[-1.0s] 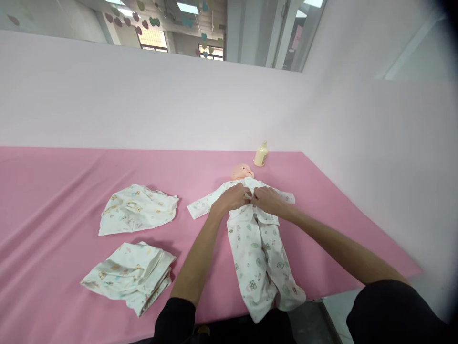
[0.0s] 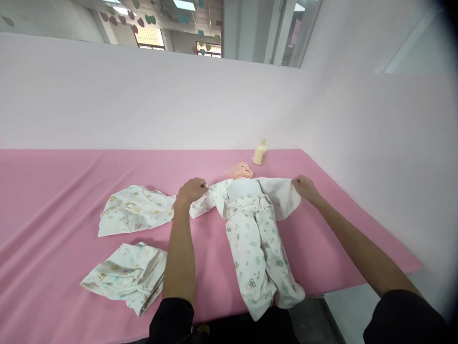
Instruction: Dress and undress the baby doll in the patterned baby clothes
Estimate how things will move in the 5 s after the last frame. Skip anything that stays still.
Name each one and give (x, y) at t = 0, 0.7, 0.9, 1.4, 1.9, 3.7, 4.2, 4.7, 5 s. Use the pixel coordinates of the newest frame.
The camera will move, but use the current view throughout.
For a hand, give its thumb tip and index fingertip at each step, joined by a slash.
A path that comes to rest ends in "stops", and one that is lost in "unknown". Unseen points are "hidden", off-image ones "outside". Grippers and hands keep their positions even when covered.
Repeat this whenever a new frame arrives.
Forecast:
baby doll with white cloth body: (245, 190) (247, 187) (246, 186) (249, 187) (251, 188) (250, 185) (251, 187) (255, 187) (246, 184)
green-patterned baby shirt: (268, 193) (224, 205) (220, 205) (218, 204) (217, 207) (215, 212) (216, 209) (271, 197) (276, 195)
left hand: (207, 190)/(205, 193) (216, 184)/(213, 187) (211, 179)/(211, 183) (215, 184)/(209, 188) (200, 190)/(198, 195) (204, 194)/(202, 199) (198, 193)/(200, 191) (254, 182)/(252, 180) (265, 188)/(262, 187)
right hand: (295, 183)/(296, 188) (229, 195)/(226, 193) (226, 198)/(222, 192) (229, 195)/(220, 187) (234, 187)/(229, 177) (213, 186)/(212, 182) (228, 185)/(230, 175) (293, 193)/(295, 197) (299, 188)/(300, 192)

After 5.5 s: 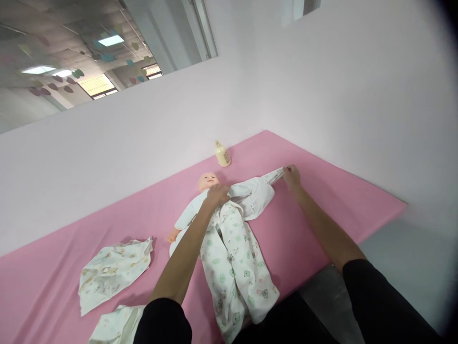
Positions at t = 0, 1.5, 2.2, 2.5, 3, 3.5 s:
green-patterned baby shirt: (253, 196) (258, 201) (260, 200) (259, 202) (254, 203) (265, 198)
left hand: (226, 196)/(230, 191) (247, 191)/(248, 182) (252, 187)/(247, 184) (251, 186)/(247, 181) (240, 190)/(237, 182) (200, 213)/(204, 218)
right hand: (284, 167)/(282, 168) (255, 183)/(266, 184) (268, 180)/(273, 182) (264, 183)/(267, 186) (250, 190)/(252, 194) (227, 196)/(227, 201)

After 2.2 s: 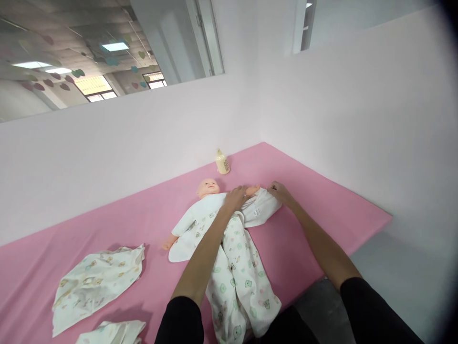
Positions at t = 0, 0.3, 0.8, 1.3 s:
left hand: (252, 195)/(247, 192) (252, 194)/(247, 190) (241, 197)/(239, 189) (201, 219)/(204, 225)
right hand: (268, 189)/(273, 191) (264, 192)/(267, 195) (252, 198)/(253, 202) (228, 202)/(227, 208)

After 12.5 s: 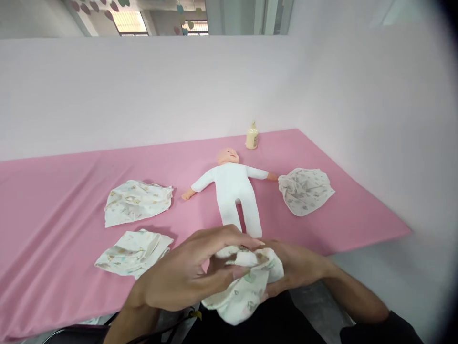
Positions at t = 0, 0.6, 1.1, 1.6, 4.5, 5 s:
green-patterned baby pants: (245, 283) (275, 251) (270, 243) (288, 260) (351, 233) (351, 233)
left hand: (241, 268)/(258, 247) (278, 296)/(282, 256) (266, 265)/(276, 253) (283, 252)/(283, 231) unknown
right hand: (267, 305)/(242, 263) (298, 216)/(285, 213) (301, 249)/(295, 220) (306, 256)/(296, 241) (281, 281)/(287, 268) (282, 280)/(286, 267)

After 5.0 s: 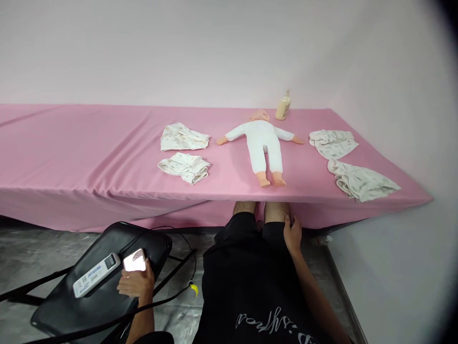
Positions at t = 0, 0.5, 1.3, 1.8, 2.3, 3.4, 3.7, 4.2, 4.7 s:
yellow-patterned baby shirt: (184, 138) (184, 138) (184, 138) (184, 138) (184, 138) (185, 135) (187, 125) (245, 196) (226, 202)
smartphone: (135, 263) (135, 258) (139, 252) (133, 263) (132, 269) hidden hidden hidden hidden
left hand: (151, 256)/(126, 271) (153, 254)/(128, 262) (153, 252)/(132, 253) (150, 258)/(130, 266) (148, 254)/(134, 258) (182, 138)/(177, 140) (181, 95)/(176, 107) (246, 181)/(249, 171) (222, 170)/(216, 177)
right hand: (288, 217)/(293, 215) (288, 217)/(293, 215) (288, 217)/(294, 215) (288, 217)/(293, 215) (287, 216)/(292, 215) (285, 217)/(288, 217) (279, 211)/(279, 205) (257, 178)/(257, 164) (268, 171)/(271, 178)

